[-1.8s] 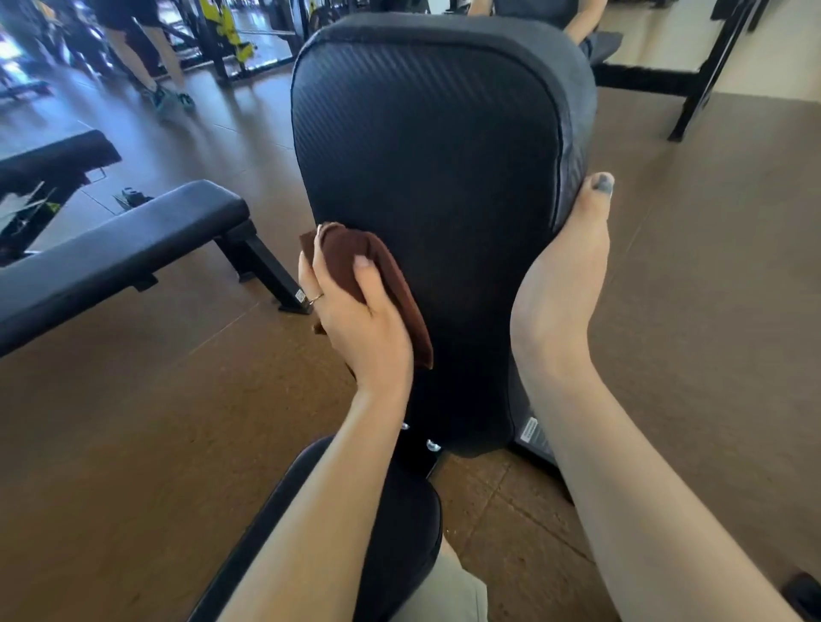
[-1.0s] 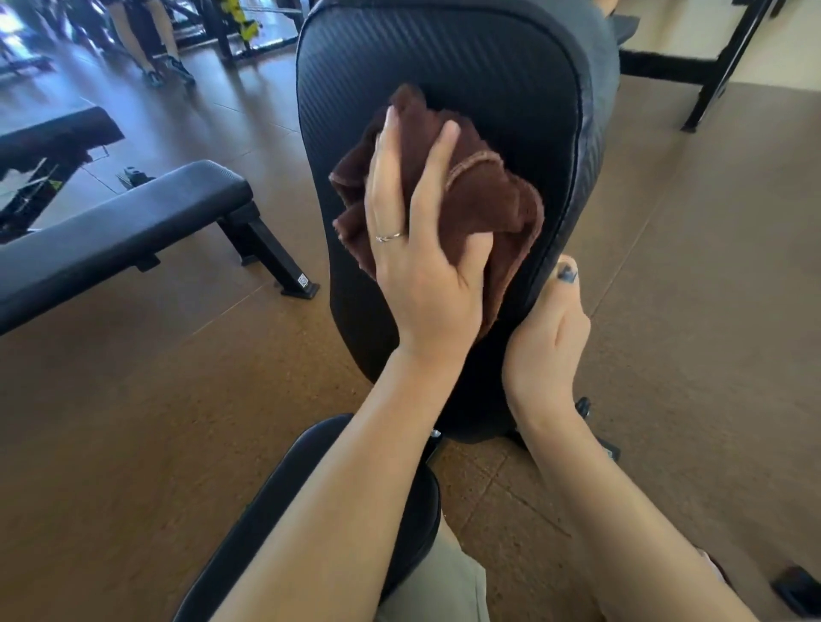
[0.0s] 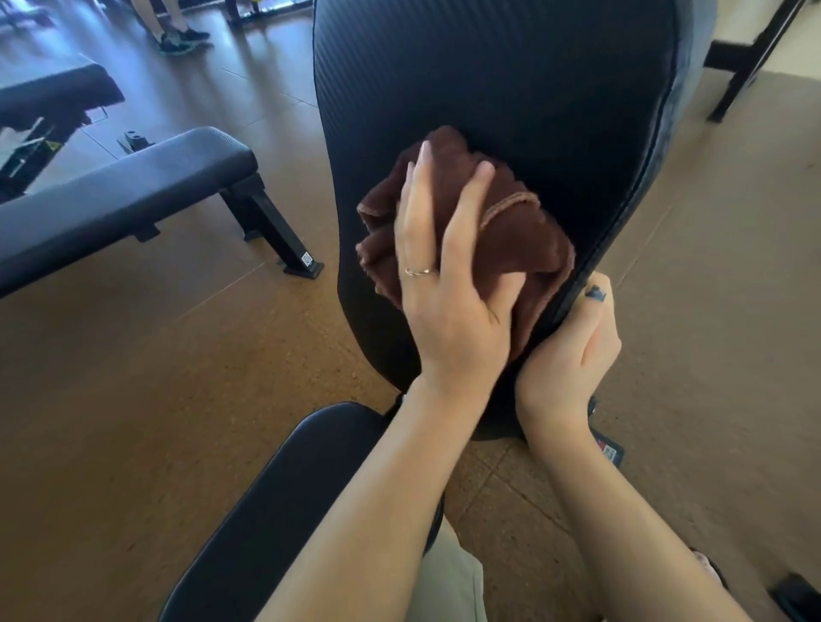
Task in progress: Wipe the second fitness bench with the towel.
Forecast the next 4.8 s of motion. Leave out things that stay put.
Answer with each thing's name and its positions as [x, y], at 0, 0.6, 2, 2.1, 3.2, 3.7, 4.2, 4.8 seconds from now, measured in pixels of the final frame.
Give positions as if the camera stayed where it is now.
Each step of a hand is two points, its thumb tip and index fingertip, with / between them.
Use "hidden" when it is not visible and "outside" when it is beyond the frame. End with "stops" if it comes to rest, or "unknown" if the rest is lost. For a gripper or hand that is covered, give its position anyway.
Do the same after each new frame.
brown towel: [464, 237] [434, 242] [428, 384] [465, 409] [465, 397] [426, 379] [416, 397] [462, 110]
left hand: [507, 233]/[482, 186] [469, 231]/[446, 192] [406, 371]/[385, 366] [442, 389]/[418, 381] [456, 379]/[425, 358] [402, 349]/[397, 333] [376, 357]/[383, 377] outside/[460, 54]
right hand: [595, 290]/[559, 303] [592, 299]/[550, 290] [584, 288]/[542, 291] [590, 291]/[564, 317] [588, 300]/[549, 309] [582, 302]/[548, 310] [588, 301]/[535, 301] outside

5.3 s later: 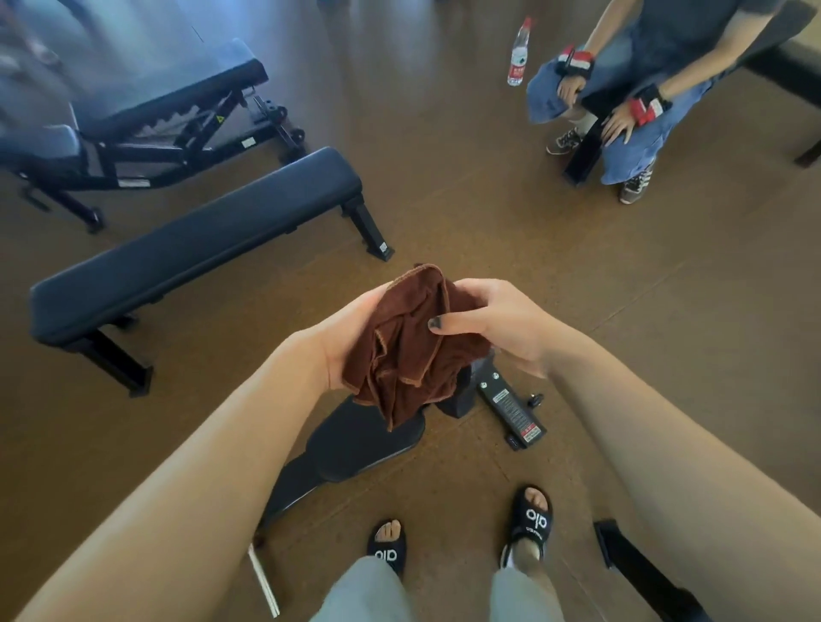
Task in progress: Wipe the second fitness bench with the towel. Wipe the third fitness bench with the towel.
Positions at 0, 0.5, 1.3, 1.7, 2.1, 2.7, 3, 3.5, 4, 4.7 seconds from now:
brown towel: [410, 344] [524, 300] [490, 160] [510, 101] [446, 75] [321, 72] [312, 120] [332, 170] [318, 165] [325, 164]
left hand: [422, 285]/[444, 319] [513, 264]/[496, 265] [480, 147]/[478, 138] [501, 87]/[497, 85] [433, 63]/[430, 57] [310, 67]/[306, 65] [326, 137]/[318, 132] [307, 178]/[309, 182] stops
right hand: [426, 324]/[428, 304] [508, 291]/[497, 266] [493, 148]/[481, 152] [511, 85]/[502, 103] [449, 60]/[444, 75] [323, 63]/[310, 72] [333, 128]/[314, 125] [328, 177]/[318, 176] [310, 166]/[302, 164] [327, 166]/[319, 159]

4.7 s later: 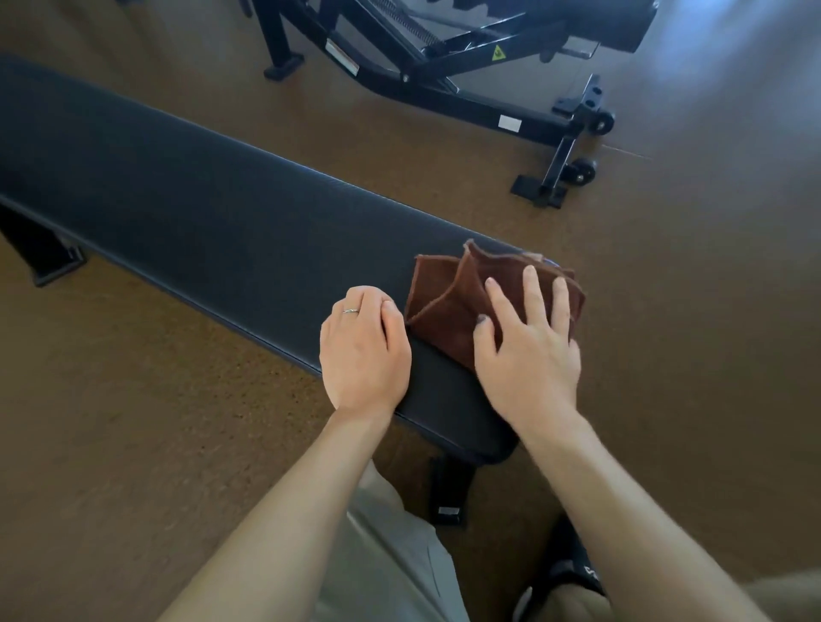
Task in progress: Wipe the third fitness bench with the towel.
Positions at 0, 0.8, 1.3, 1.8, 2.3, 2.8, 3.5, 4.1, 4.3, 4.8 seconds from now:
brown towel: [493, 305] [486, 357] [463, 373] [433, 355] [444, 389] [390, 359] [410, 376] [384, 327] [377, 315] [451, 277]
left hand: [376, 303]/[389, 312] [375, 306]/[391, 316] [325, 279]/[343, 296] [310, 282]/[324, 300] [294, 275]/[309, 293] [246, 277]/[261, 289] [249, 273]/[263, 287] stops
right hand: [484, 316]/[496, 276] [487, 357]/[487, 322] [442, 386]/[442, 345] [406, 361]/[401, 322] [432, 404]/[415, 367] [364, 388]/[347, 346] [381, 395]/[373, 354] [358, 334]/[346, 303] [341, 320]/[324, 301] [441, 272]/[424, 252]

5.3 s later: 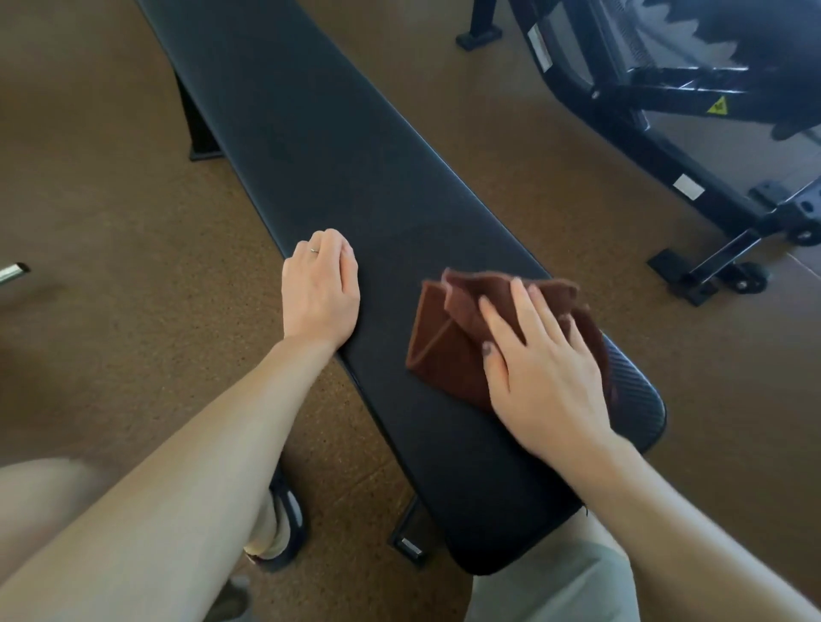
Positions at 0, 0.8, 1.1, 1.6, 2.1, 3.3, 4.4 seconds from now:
brown towel: [504, 342] [445, 273] [428, 239] [412, 227] [404, 244] [348, 297] [352, 195]
left hand: [337, 246]/[342, 265] [333, 245]/[342, 265] [332, 247]/[341, 267] [331, 243]/[339, 262] [299, 169]/[303, 191] [288, 141]/[292, 158] [293, 143]/[293, 159]
right hand: [494, 340]/[490, 299] [430, 255]/[426, 226] [409, 239]/[414, 209] [386, 220]/[390, 193] [379, 228]/[392, 203] [313, 305]/[344, 269] [317, 178]/[344, 165]

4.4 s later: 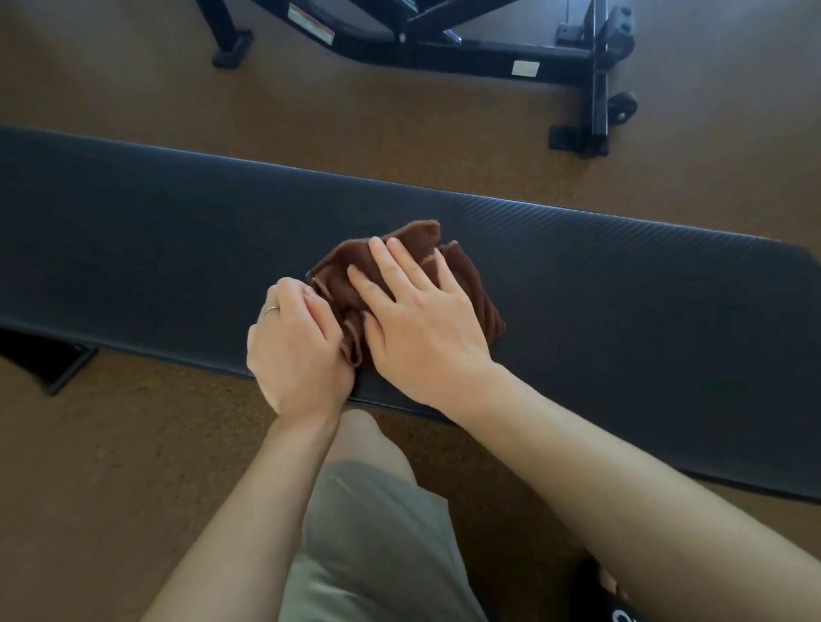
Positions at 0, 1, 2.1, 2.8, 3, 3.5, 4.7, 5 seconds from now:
brown towel: [404, 292] [437, 205] [395, 300] [442, 379] [386, 353] [427, 361] [363, 214] [335, 199]
left hand: [296, 292]/[309, 309] [296, 296]/[307, 314] [262, 276]/[271, 296] [233, 279]/[248, 300] [228, 280]/[244, 298] [227, 284]/[239, 306] [183, 255]/[200, 243] [193, 278]/[206, 254]
right hand: [362, 306]/[357, 270] [417, 196]/[404, 172] [364, 289]/[372, 247] [422, 407]/[397, 359] [348, 396]/[314, 353] [398, 391]/[370, 348] [346, 216]/[342, 184] [305, 188]/[311, 157]

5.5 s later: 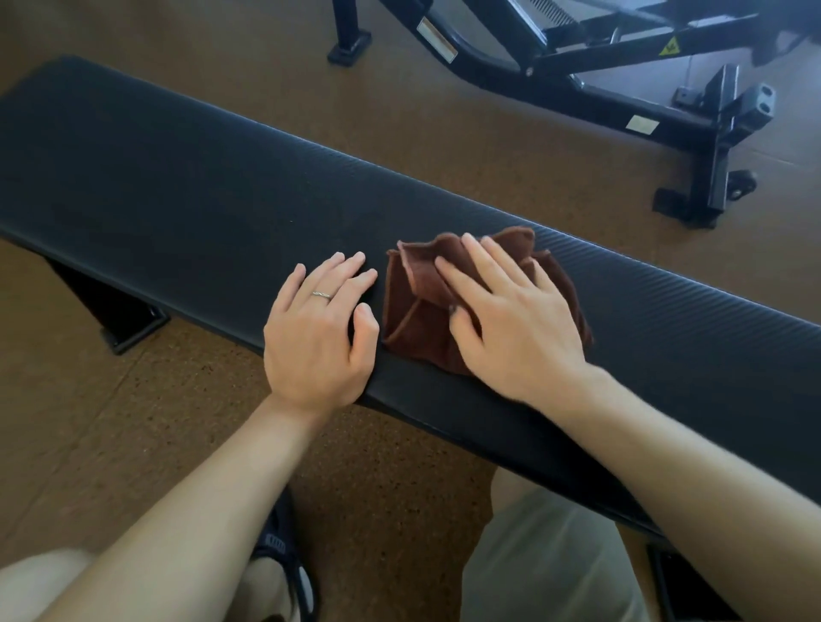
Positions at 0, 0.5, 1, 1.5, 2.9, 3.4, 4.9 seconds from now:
brown towel: [482, 303] [508, 386] [425, 349] [399, 364] [517, 234] [411, 302] [339, 223]
left hand: [354, 299]/[366, 270] [340, 287]/[354, 271] [294, 273]/[316, 265] [287, 273]/[315, 264] [298, 291]/[309, 269] [301, 292]/[313, 271] [234, 244]/[245, 245]
right hand: [459, 306]/[445, 263] [491, 405]/[464, 352] [395, 369]/[376, 327] [372, 403]/[336, 348] [519, 226]/[517, 196] [374, 301]/[385, 257] [301, 211]/[307, 184]

